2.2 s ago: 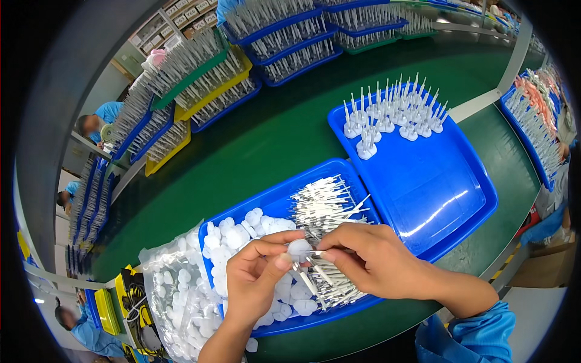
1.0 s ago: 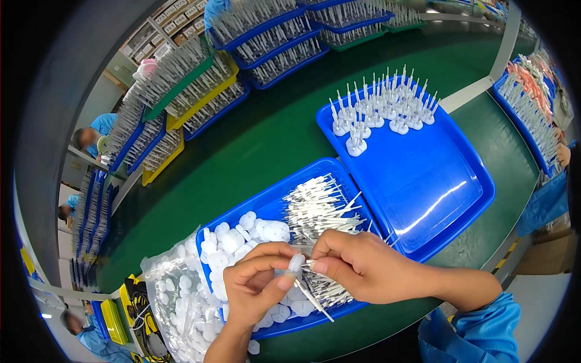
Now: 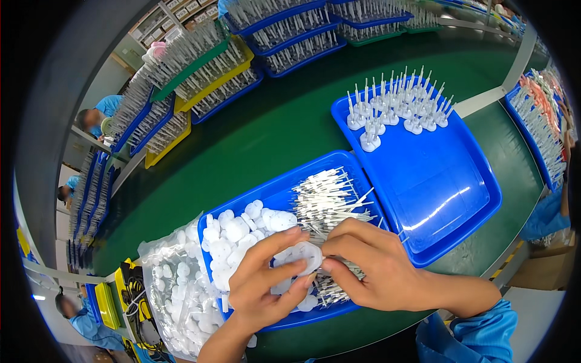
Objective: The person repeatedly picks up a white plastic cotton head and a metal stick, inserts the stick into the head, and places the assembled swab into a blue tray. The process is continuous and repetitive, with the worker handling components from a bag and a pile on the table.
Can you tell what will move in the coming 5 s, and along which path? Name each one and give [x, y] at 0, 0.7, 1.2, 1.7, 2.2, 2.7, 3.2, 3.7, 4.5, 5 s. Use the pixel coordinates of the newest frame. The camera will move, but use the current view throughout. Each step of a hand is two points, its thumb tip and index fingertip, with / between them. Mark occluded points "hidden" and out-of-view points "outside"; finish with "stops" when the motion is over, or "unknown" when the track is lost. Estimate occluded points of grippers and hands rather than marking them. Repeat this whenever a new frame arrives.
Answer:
white plastic head: [303, 259] [298, 241] [394, 142] [397, 133] stops
white plastic head: hidden hidden hidden hidden [265, 235] [300, 236] [303, 244] [302, 243] [309, 253] [305, 250]
bunch of white metal-tipped sticks: hidden hidden hidden hidden hidden [344, 230] [349, 246] [343, 242] [335, 254] [339, 245]
white metal-tipped stick: [325, 259] [313, 255] [410, 135] hidden hidden hidden hidden hidden hidden hidden
left hand: [314, 276]/[307, 258] [281, 251]/[293, 227] [294, 272]/[286, 249] [288, 259]/[286, 240] [262, 246]/[264, 224] [283, 242]/[298, 229] [284, 249]/[293, 237] [300, 261]/[298, 243] [304, 273]/[304, 252] [305, 270]/[297, 242]
right hand: [329, 266]/[329, 257] [331, 266]/[320, 247] [409, 148]/[408, 146] [374, 171]/[387, 167] [348, 210]/[336, 200] [338, 245]/[329, 227] [328, 257]/[329, 242] [329, 253]/[335, 246] [335, 256]/[330, 247] [331, 249]/[328, 234]

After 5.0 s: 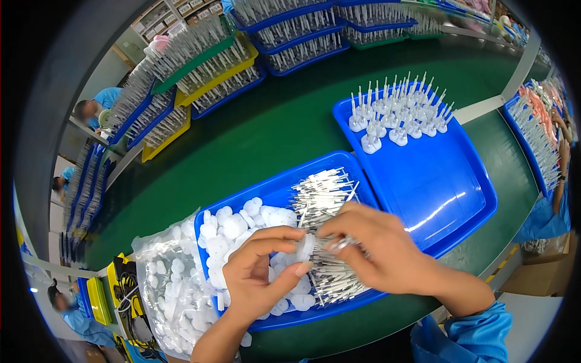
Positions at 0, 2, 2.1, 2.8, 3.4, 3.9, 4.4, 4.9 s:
white plastic head: [306, 249] [297, 241] [297, 241] [303, 254] [305, 251] [302, 252] [305, 258] [293, 235]
bunch of white metal-tipped sticks: [340, 244] [343, 250] [343, 251] [338, 257] [331, 248] [339, 257] [346, 262] [337, 250]
left hand: [305, 269]/[298, 240] [288, 254]/[290, 241] [289, 256]/[290, 241] [299, 272]/[300, 254] [310, 269]/[303, 245] [310, 272]/[303, 253] [313, 275]/[309, 252] [282, 239]/[286, 223]
right hand: [332, 248]/[329, 233] [333, 257]/[332, 244] [333, 257]/[332, 244] [324, 264]/[328, 248] [325, 254]/[323, 241] [325, 260]/[323, 247] [327, 264]/[323, 253] [333, 254]/[325, 240]

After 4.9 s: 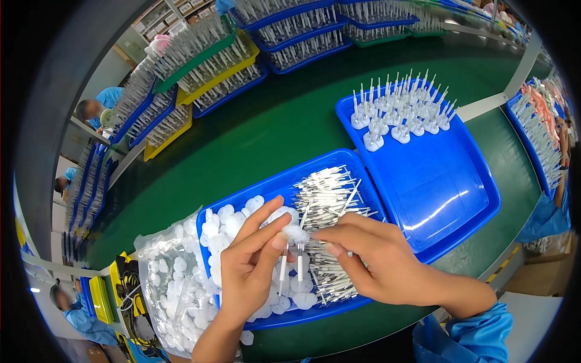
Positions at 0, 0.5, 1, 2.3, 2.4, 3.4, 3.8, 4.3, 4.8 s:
white plastic head: [295, 234] [301, 237] [300, 244] [308, 254] [308, 254] [300, 243] [364, 167] [392, 145] [392, 145]
bunch of white metal-tipped sticks: [340, 249] [345, 250] [348, 257] [343, 254] [342, 254] [361, 250] [405, 173] [421, 145] [347, 206]
left hand: [284, 238]/[288, 221] [292, 253]/[293, 240] [300, 265]/[295, 244] [315, 272]/[306, 245] [315, 272]/[307, 246] [291, 259]/[295, 233] [294, 248]/[289, 235] [279, 229]/[273, 210] [265, 224]/[258, 218]
right hand: [336, 253]/[327, 239] [332, 249]/[331, 235] [328, 259]/[332, 246] [329, 256]/[330, 249] [328, 258]/[330, 251] [328, 260]/[322, 248] [382, 174]/[379, 163] [416, 148]/[412, 142] [346, 213]/[340, 204]

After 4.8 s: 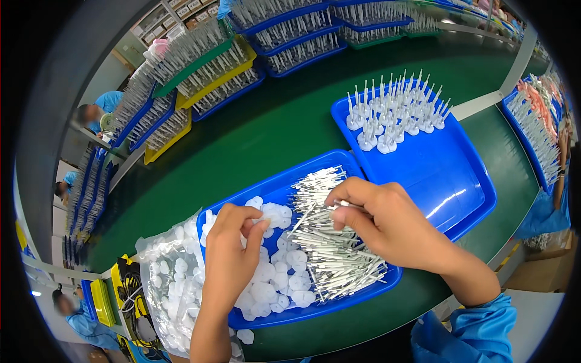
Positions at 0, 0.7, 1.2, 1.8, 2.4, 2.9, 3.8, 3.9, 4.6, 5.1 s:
white plastic head: [257, 221] [297, 228] [297, 231] [297, 235] [300, 242] [303, 247] [306, 245] [307, 246] [305, 249] [298, 231]
bunch of white metal-tipped sticks: [341, 205] [338, 232] [337, 236] [333, 247] [337, 243] [336, 241] [338, 247] [337, 247] [347, 257] [329, 238]
left hand: [263, 225]/[256, 218] [286, 240]/[287, 219] [292, 245]/[291, 229] [300, 256]/[292, 233] [303, 261]/[297, 238] [298, 263]/[299, 243] [313, 262]/[304, 234] [314, 264]/[305, 239] [315, 267]/[308, 238] [287, 236]/[294, 222]
right hand: [340, 212]/[335, 203] [329, 240]/[318, 229] [330, 242]/[330, 237] [324, 253]/[326, 243] [328, 251]/[333, 244] [323, 251]/[328, 250] [327, 249]/[324, 240] [327, 250]/[324, 241] [329, 254]/[320, 247] [331, 244]/[325, 235]

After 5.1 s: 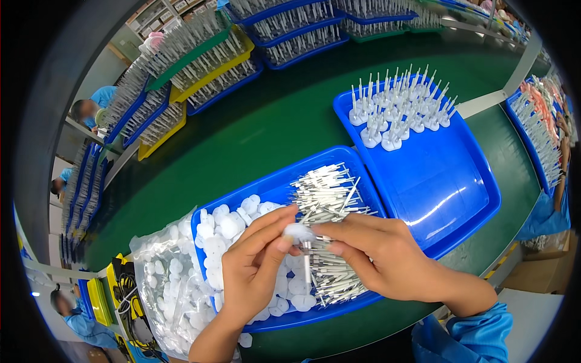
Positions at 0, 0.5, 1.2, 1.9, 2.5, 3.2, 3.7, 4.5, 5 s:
white plastic head: [299, 233] [301, 241] [304, 248] [306, 253] [307, 251] [308, 255] [275, 226] [301, 237] [305, 244]
left hand: [287, 238]/[294, 223] [288, 249]/[288, 244] [306, 268]/[300, 248] [303, 272]/[303, 251] [310, 272]/[302, 245] [312, 269]/[308, 248] [262, 229]/[265, 207] [289, 249]/[290, 243] [306, 265]/[299, 244]
right hand: [334, 248]/[328, 238] [332, 254]/[330, 247] [327, 256]/[334, 243] [327, 256]/[339, 251] [323, 254]/[327, 245] [329, 260]/[327, 251] [357, 207]/[350, 205] [337, 249]/[331, 240] [332, 254]/[336, 245]

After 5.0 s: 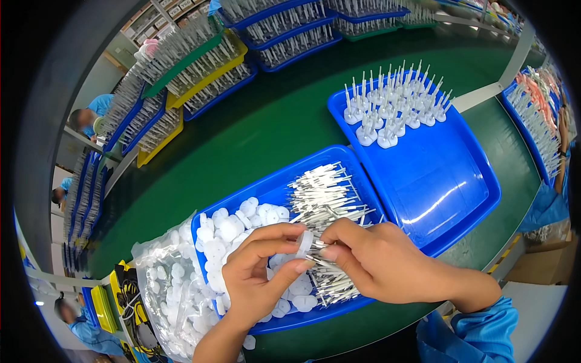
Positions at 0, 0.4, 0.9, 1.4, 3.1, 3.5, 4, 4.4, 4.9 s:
white plastic head: [304, 244] [303, 254] [308, 252] [305, 252] [379, 156] stops
white plastic head: hidden hidden hidden hidden hidden [288, 233] [302, 234] [298, 239] [302, 247]
white metal-tipped stick: [323, 246] [325, 256] [322, 255] [324, 254] [382, 143] stops
white metal-tipped stick: hidden hidden hidden hidden hidden [332, 218] [322, 237] [324, 239] [319, 244]
left hand: [306, 265]/[298, 245] [300, 273]/[299, 252] [306, 276]/[305, 252] [312, 271]/[301, 246] [293, 274]/[284, 261] [279, 243]/[276, 231] [292, 247]/[291, 232] [292, 255]/[288, 238] [306, 266]/[300, 244]
right hand: [330, 253]/[334, 244] [326, 259]/[330, 252] [323, 260]/[334, 252] [328, 258]/[329, 251] [342, 213]/[349, 203] [339, 223]/[335, 215] [332, 243]/[326, 236] [329, 244]/[332, 243] [324, 252]/[332, 249]

